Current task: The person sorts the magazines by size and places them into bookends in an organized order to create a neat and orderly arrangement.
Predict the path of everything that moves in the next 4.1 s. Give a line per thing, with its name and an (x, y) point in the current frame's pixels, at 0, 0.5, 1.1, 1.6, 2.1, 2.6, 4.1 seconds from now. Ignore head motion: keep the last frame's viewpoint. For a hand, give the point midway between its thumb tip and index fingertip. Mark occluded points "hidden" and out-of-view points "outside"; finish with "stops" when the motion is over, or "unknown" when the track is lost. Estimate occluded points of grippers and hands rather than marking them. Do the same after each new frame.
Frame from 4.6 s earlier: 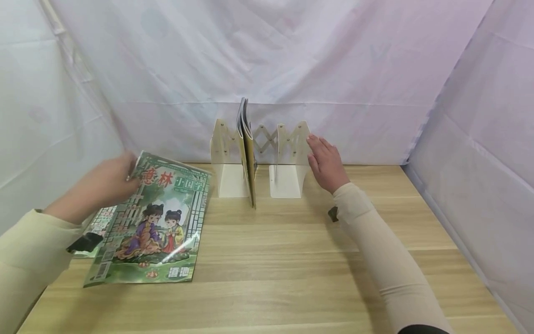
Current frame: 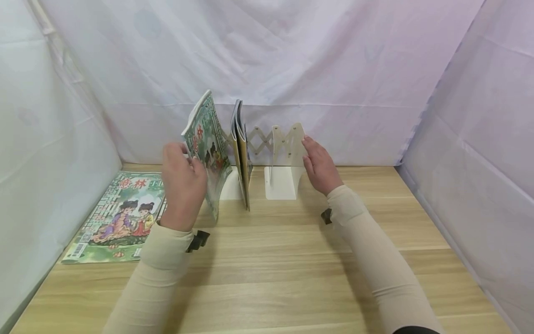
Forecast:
left hand: (189, 155) (193, 157) (194, 153) (190, 165) (173, 183) (148, 183) (126, 187)

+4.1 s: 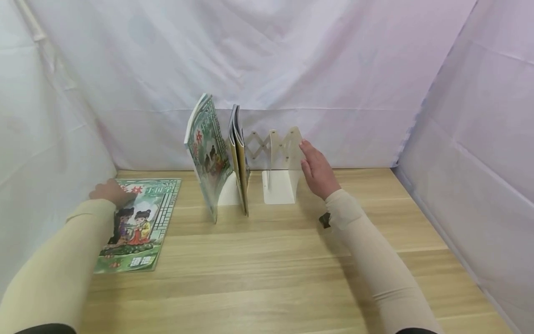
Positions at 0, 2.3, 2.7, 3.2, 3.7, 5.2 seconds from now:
green illustrated magazine: (129, 223) hidden hidden (119, 223) (117, 224) (122, 212)

